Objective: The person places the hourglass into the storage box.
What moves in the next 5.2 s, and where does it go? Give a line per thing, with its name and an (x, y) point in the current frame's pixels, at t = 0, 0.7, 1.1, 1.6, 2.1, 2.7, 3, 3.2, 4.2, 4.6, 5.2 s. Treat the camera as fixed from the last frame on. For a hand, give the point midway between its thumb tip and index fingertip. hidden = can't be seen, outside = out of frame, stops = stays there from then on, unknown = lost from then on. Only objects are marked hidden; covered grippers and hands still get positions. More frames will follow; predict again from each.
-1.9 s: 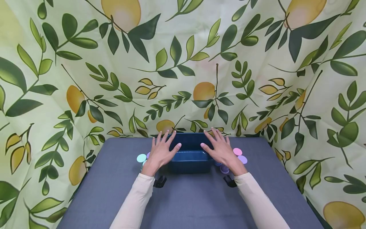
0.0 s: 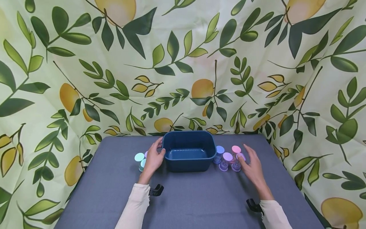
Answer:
purple hourglass: (238, 162) (238, 162) (236, 161) (237, 162) (241, 165) (246, 159) (243, 153) (240, 149) (218, 135) (206, 134) (188, 134)
right hand: (244, 151) (245, 156) (244, 158) (244, 160) (248, 163) (255, 156) (252, 150) (249, 145) (223, 130) (209, 129) (189, 129)

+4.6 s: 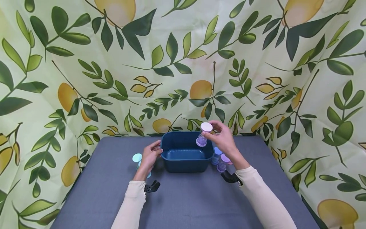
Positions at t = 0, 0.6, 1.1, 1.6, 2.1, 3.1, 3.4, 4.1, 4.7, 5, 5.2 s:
purple hourglass: (204, 134) (186, 134) (180, 137) (175, 141) (173, 144) (172, 149) stops
right hand: (207, 129) (187, 130) (180, 135) (175, 139) (173, 142) (172, 147) (172, 148) (178, 142) (189, 136) (197, 134) (203, 135)

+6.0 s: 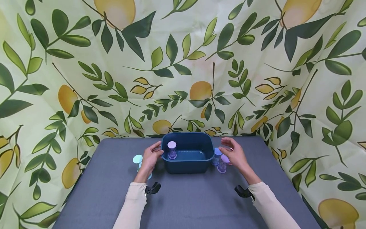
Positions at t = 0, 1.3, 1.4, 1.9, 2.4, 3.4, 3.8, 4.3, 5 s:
purple hourglass: (224, 163) (222, 162) (222, 162) (223, 163) (223, 163) (232, 160) (232, 151) (224, 143) (208, 140)
right hand: (223, 145) (228, 157) (228, 158) (228, 160) (227, 161) (236, 156) (236, 148) (228, 139) (210, 135)

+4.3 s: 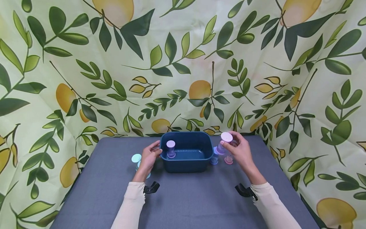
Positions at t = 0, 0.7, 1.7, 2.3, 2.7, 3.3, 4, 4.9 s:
purple hourglass: (223, 143) (207, 140) (191, 137) (185, 140) (183, 141) (181, 147) stops
right hand: (227, 138) (209, 134) (192, 133) (185, 136) (184, 139) (181, 143) (181, 145) (183, 145)

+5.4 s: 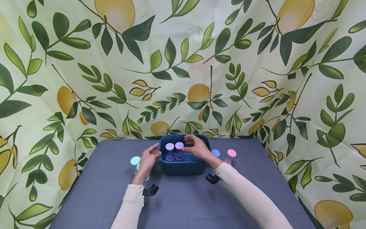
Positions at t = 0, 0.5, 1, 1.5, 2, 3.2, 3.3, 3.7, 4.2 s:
right hand: (185, 144) (191, 144) (201, 141) (216, 139) (226, 145) (221, 155) (220, 155) (218, 155) (216, 155)

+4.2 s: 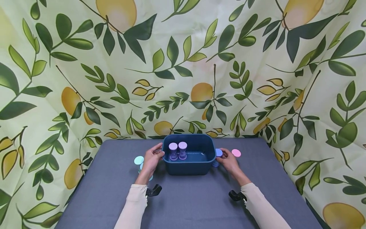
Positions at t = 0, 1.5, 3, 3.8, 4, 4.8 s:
blue hourglass: (217, 157) (224, 154) (209, 136) (194, 141) (194, 141) (193, 146)
right hand: (220, 155) (230, 150) (213, 130) (197, 135) (197, 136) (195, 141)

